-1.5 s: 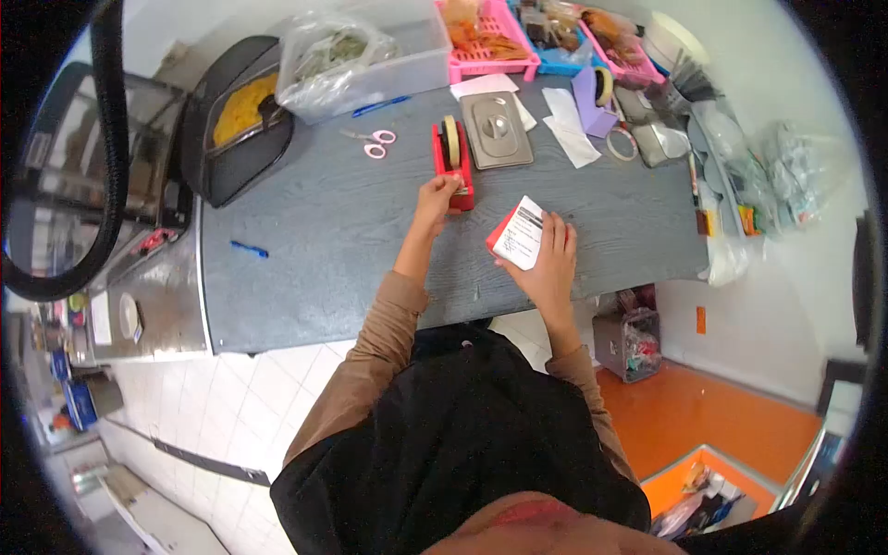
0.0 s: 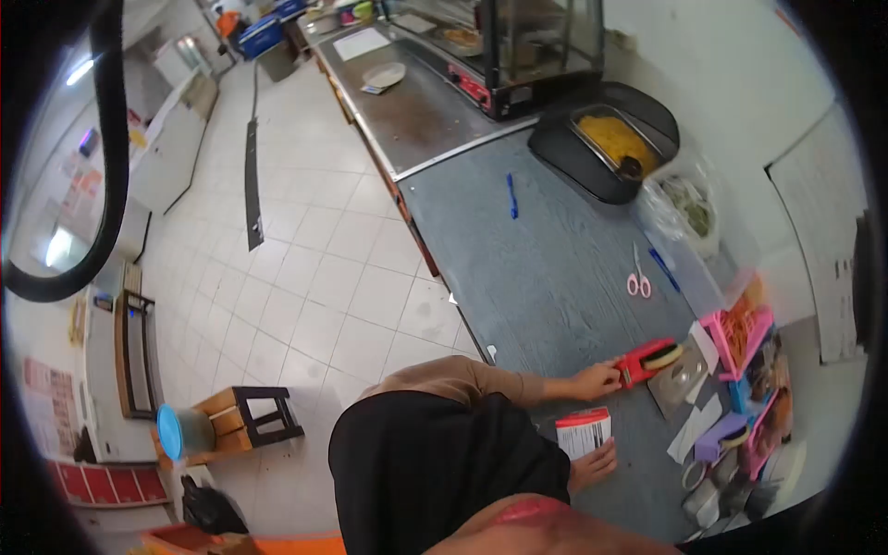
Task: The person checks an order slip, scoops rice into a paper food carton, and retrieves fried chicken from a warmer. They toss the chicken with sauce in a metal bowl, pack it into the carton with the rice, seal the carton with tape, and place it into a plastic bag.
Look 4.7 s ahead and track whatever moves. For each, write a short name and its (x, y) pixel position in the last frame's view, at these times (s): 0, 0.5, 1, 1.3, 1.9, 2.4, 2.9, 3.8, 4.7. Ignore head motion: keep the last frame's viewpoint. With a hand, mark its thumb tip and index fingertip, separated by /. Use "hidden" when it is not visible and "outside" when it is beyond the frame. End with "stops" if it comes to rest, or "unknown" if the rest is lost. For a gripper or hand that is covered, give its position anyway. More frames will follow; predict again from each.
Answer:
red and white paper food carton: (584, 434) (585, 435) (581, 438) (624, 468) (650, 476) stops
left hand: (619, 383)/(615, 382) (617, 403)/(610, 407) (596, 422)/(599, 407) (593, 387)/(588, 380) (584, 536)/(583, 535) outside outside outside outside
right hand: (583, 441)/(612, 437) (573, 447)/(611, 436) (581, 456)/(597, 442) (622, 484)/(658, 467) outside outside outside outside outside

